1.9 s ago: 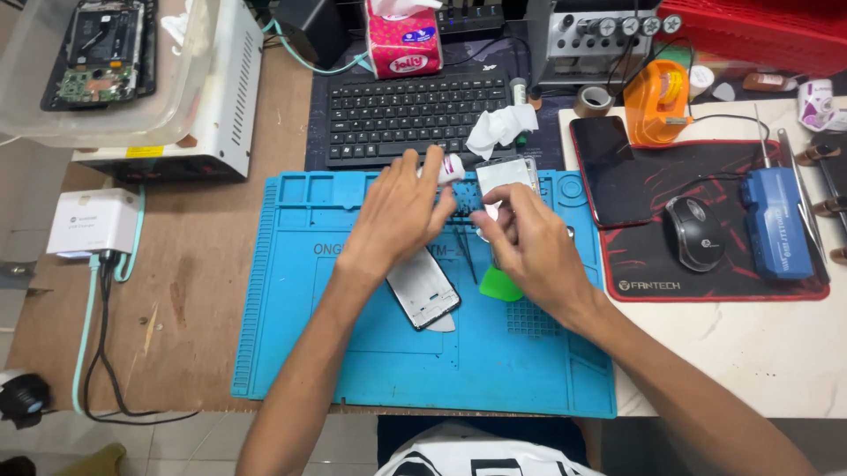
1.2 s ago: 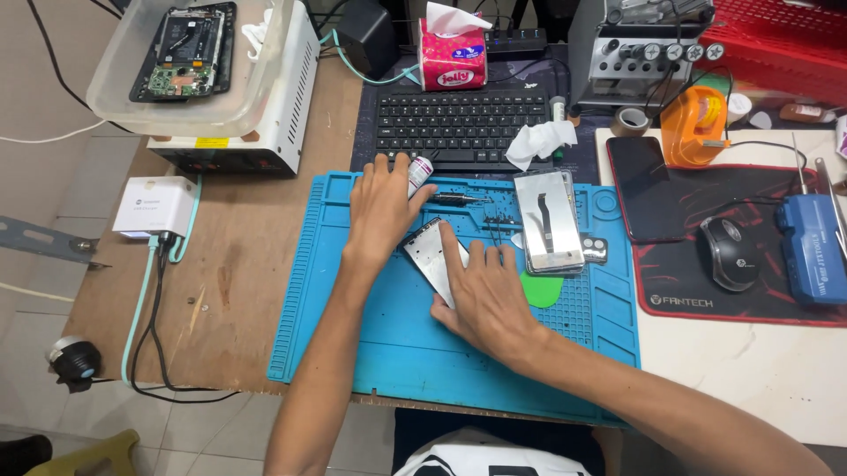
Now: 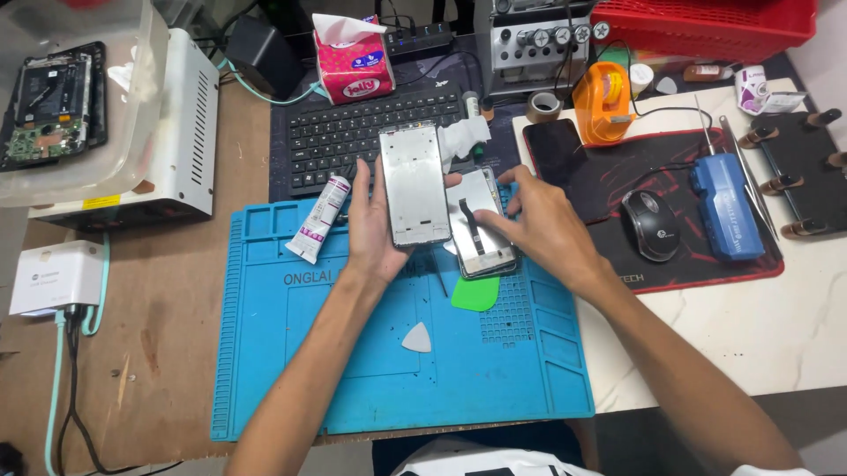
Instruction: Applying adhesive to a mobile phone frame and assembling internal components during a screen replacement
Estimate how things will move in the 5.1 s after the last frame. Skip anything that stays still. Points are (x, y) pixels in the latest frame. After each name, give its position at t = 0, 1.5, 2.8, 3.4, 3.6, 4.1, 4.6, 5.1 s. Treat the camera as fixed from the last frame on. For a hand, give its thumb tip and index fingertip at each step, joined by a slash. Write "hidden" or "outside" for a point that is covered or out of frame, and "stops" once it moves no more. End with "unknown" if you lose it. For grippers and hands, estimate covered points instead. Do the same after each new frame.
phone midframe with metal plate: (414, 185) (413, 178) (391, 173) (388, 167) (399, 173) (393, 175) (454, 219) (461, 227)
phone display panel with flex cable: (478, 221) (517, 149) (489, 176) (448, 198) (468, 190) (523, 157) (517, 165) (495, 173)
left hand: (358, 162)/(403, 136) (400, 186)/(402, 147) (379, 190)/(395, 144) (383, 194)/(386, 138) (400, 201)/(398, 140) (387, 194)/(396, 142) (429, 193)/(443, 174) (434, 208)/(421, 168)
right hand: (483, 217)/(501, 183) (551, 144)/(513, 126) (479, 215)/(501, 125) (462, 243)/(476, 142) (470, 230)/(474, 150) (557, 151)/(523, 154) (549, 171)/(519, 161) (514, 173)/(507, 145)

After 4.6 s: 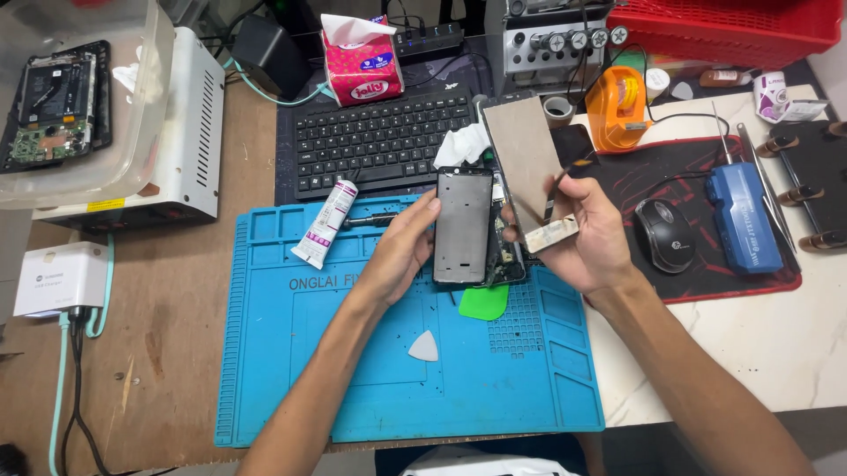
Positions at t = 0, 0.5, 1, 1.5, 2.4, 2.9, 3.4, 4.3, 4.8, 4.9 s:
phone display panel with flex cable: (529, 173) (506, 181) (511, 176) (596, 203) (423, 183) (416, 191) stops
blue rotary glue remover tool: (744, 218) (744, 218) (744, 218) (759, 202) (558, 188) (571, 215) stops
left hand: (439, 201)/(452, 181) (443, 217)/(430, 175) (494, 198)/(499, 181) (604, 197)/(605, 175) (449, 175)/(440, 160) (441, 180)/(440, 170) stops
right hand: (562, 181)/(531, 171) (526, 183)/(519, 153) (517, 203)/(519, 191) (724, 201)/(784, 183) (537, 207)/(543, 166) (543, 237)/(549, 189) (545, 238)/(554, 194) stops

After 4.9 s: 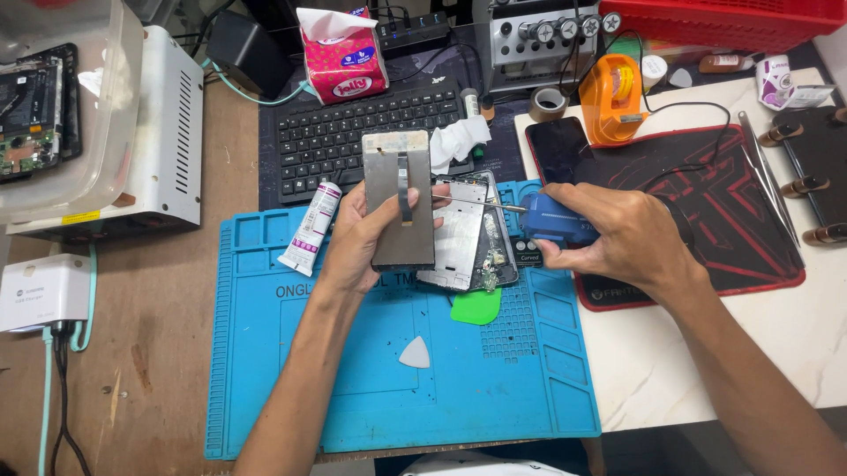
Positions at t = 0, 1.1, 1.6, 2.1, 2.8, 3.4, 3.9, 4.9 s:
phone display panel with flex cable: (398, 200) (397, 200) (399, 203) (394, 197) (380, 188) (388, 169) (370, 150) (369, 147)
left hand: (422, 191)/(420, 175) (422, 188)/(416, 178) (415, 194)/(425, 178) (407, 191)/(419, 178) (395, 183)/(404, 157) (404, 194)/(384, 141) (405, 195)/(358, 126) (404, 197)/(355, 126)
right hand: (537, 239)/(546, 197) (536, 244)/(544, 203) (544, 249)/(547, 200) (541, 252)/(546, 211) (547, 253)/(548, 203) (546, 239)/(551, 188) stops

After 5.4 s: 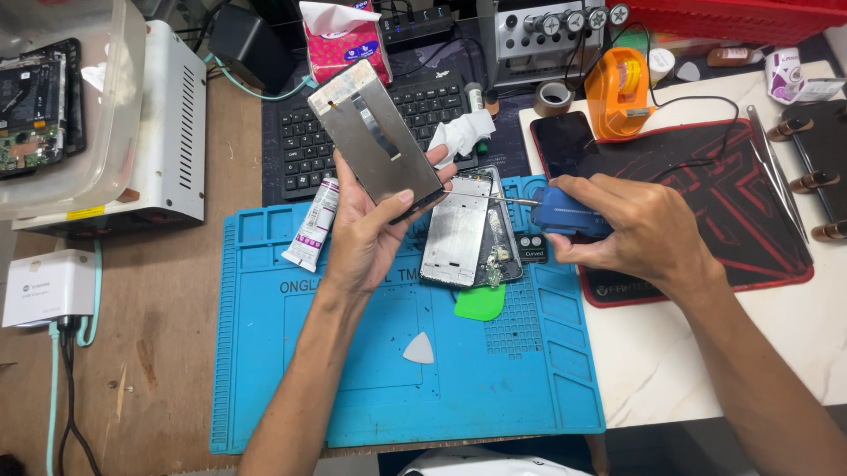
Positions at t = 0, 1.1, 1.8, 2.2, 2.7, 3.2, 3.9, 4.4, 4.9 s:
phone display panel with flex cable: (377, 141) (394, 157) (395, 159) (397, 159) (396, 158) (395, 158) (359, 152) (363, 159) (362, 162)
blue rotary glue remover tool: (573, 213) (572, 218) (574, 219) (574, 220) (575, 223) (576, 225) (567, 212) (559, 215) (548, 234)
left hand: (411, 193)/(361, 119) (428, 203)/(396, 142) (428, 204)/(398, 145) (429, 206)/(400, 149) (429, 206)/(399, 147) (428, 204)/(397, 145) (396, 188)/(327, 128) (406, 194)/(333, 135) (403, 194)/(325, 138)
right hand: (552, 233)/(559, 185) (552, 238)/(557, 189) (554, 239)/(558, 191) (554, 240)/(559, 191) (553, 242)/(560, 198) (556, 244)/(559, 202) (545, 231)/(558, 180) (534, 235)/(546, 191) (521, 254)/(529, 211)

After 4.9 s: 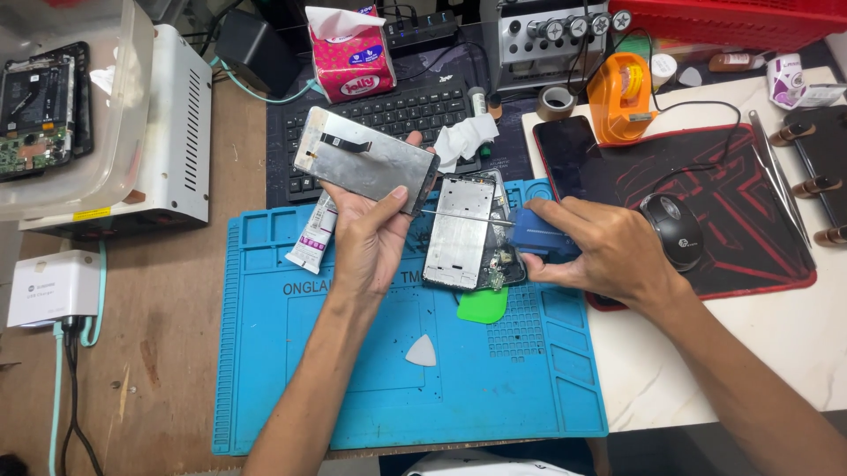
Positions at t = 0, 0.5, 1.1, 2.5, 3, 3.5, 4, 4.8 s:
phone display panel with flex cable: (365, 161) (370, 157) (423, 241) (413, 251) (413, 253) stops
blue rotary glue remover tool: (549, 234) (549, 236) (604, 194) (572, 213) stops
left hand: (405, 193)/(329, 138) (413, 192)/(333, 135) (416, 186)/(399, 190) (435, 196)/(465, 187) (435, 199)/(460, 188) (432, 201)/(459, 190) (434, 205)/(458, 198) (436, 205)/(462, 202)
right hand: (523, 253)/(530, 211) (522, 254)/(525, 208) (577, 209)/(597, 158) (553, 234)/(557, 183) stops

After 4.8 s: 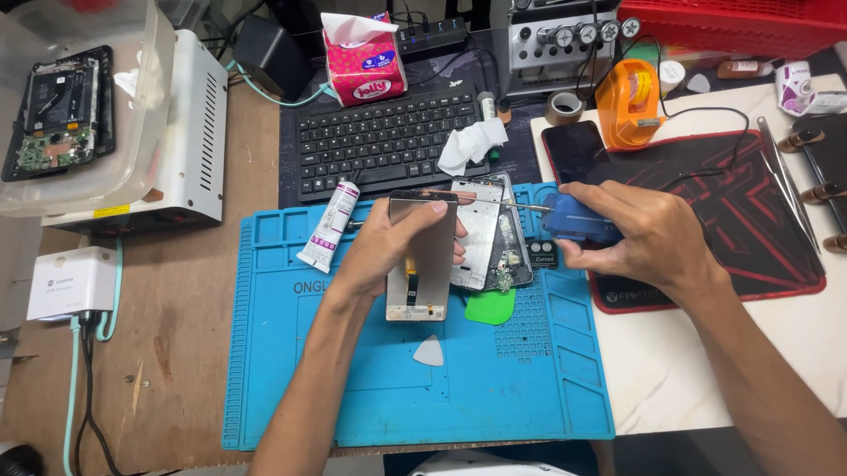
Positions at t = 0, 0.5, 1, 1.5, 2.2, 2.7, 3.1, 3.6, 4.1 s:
phone display panel with flex cable: (421, 257) (421, 258) (420, 259) (418, 256) (417, 257) (443, 272) (468, 284) (467, 276) (454, 269)
blue rotary glue remover tool: (582, 219) (583, 219) (584, 217) (580, 219) (582, 219) (557, 223) (556, 220) (561, 213) (579, 200)
left hand: (445, 205)/(470, 202) (446, 207)/(471, 192) (445, 206)/(469, 192) (443, 204)/(469, 190) (445, 206)/(472, 193) (468, 244)/(490, 210) (499, 252)/(509, 233) (500, 247)/(513, 231) (483, 230)/(498, 223)
right hand: (561, 240)/(569, 189) (562, 240)/(570, 190) (564, 236)/(570, 188) (561, 237)/(567, 189) (563, 239)/(570, 189) (515, 248)/(529, 194) (518, 234)/(530, 198) (532, 228)/(549, 195) (548, 211)/(568, 181)

